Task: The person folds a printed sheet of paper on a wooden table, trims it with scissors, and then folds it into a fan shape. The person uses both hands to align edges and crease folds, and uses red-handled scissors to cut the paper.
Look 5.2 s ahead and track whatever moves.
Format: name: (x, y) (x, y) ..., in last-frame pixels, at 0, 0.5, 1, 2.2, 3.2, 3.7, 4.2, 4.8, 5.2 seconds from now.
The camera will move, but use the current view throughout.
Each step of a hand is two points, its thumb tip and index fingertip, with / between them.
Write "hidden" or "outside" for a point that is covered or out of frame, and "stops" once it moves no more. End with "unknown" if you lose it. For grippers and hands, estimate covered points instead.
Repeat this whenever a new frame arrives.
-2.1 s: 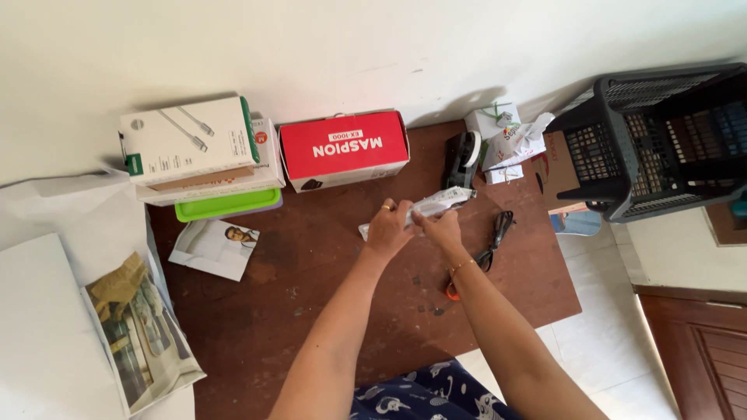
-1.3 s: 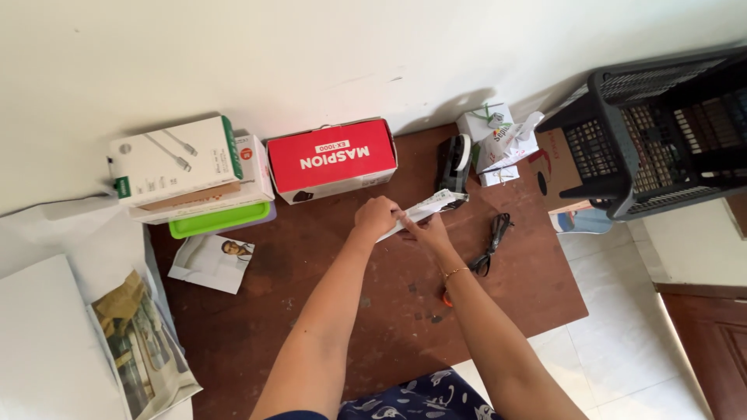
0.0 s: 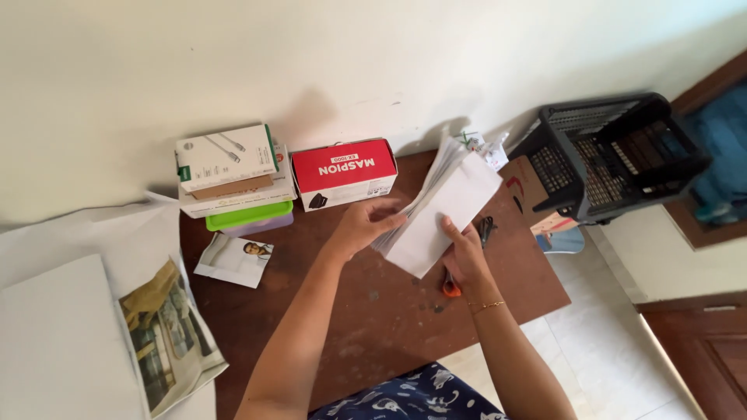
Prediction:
white folded paper with pleated printed fan: (441, 211) (415, 240) (397, 254) (392, 255) (392, 246) (391, 239) (386, 234) stops
left hand: (403, 223)/(402, 208) (378, 251)/(377, 232) (363, 252)/(365, 245) (364, 243)/(363, 243) (372, 224)/(365, 204) (369, 213)/(366, 217) (375, 211)/(370, 212) (382, 209)/(377, 204) (385, 207)/(380, 200)
right hand: (446, 218)/(439, 209) (431, 246)/(451, 239) (421, 256)/(444, 231) (418, 258)/(418, 249) (421, 237)/(427, 216) (414, 216)/(411, 216) (399, 209)/(400, 211) (390, 203)/(396, 205) (391, 204)/(395, 205)

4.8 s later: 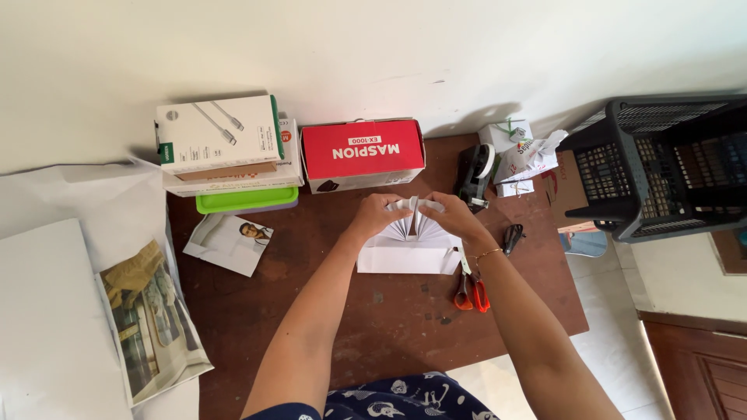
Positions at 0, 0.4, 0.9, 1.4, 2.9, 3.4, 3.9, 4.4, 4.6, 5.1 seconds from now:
white folded paper with pleated printed fan: (411, 241) (412, 243) (415, 250) (412, 253) (419, 249) (430, 249) (423, 248) stops
left hand: (411, 215)/(405, 204) (416, 214)/(410, 203) (419, 224)/(413, 213) (410, 225)/(418, 220) (430, 240)/(431, 232) (450, 240)/(449, 233) (451, 231)/(450, 227) stops
right hand: (421, 209)/(426, 209) (422, 211)/(425, 210) (424, 215)/(429, 204) (428, 234)/(425, 227) (442, 236)/(445, 232) (459, 236)/(459, 230) (484, 215)/(483, 207) (470, 202)/(470, 202) (474, 205)/(473, 206) (474, 218)/(493, 212)

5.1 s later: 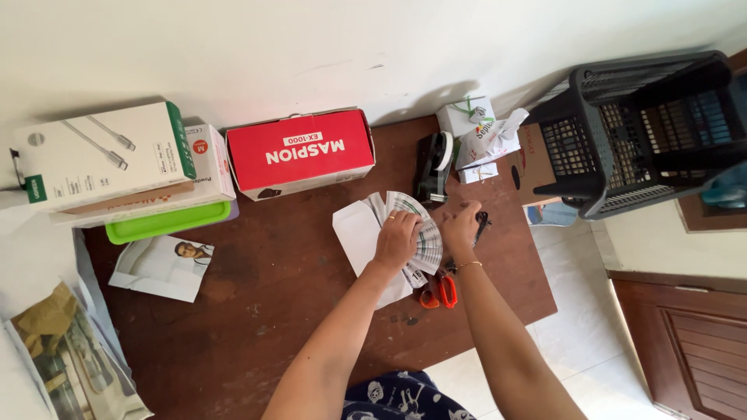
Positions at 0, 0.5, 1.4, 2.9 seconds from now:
white folded paper with pleated printed fan: (390, 245) (388, 244) (386, 245) (376, 252)
left hand: (420, 226)/(419, 224) (417, 224)/(416, 222) (414, 227)/(416, 225) (340, 281)/(333, 261)
right hand: (445, 210)/(464, 202) (439, 218)/(435, 216) (427, 222)/(427, 218) (418, 260)/(441, 236)

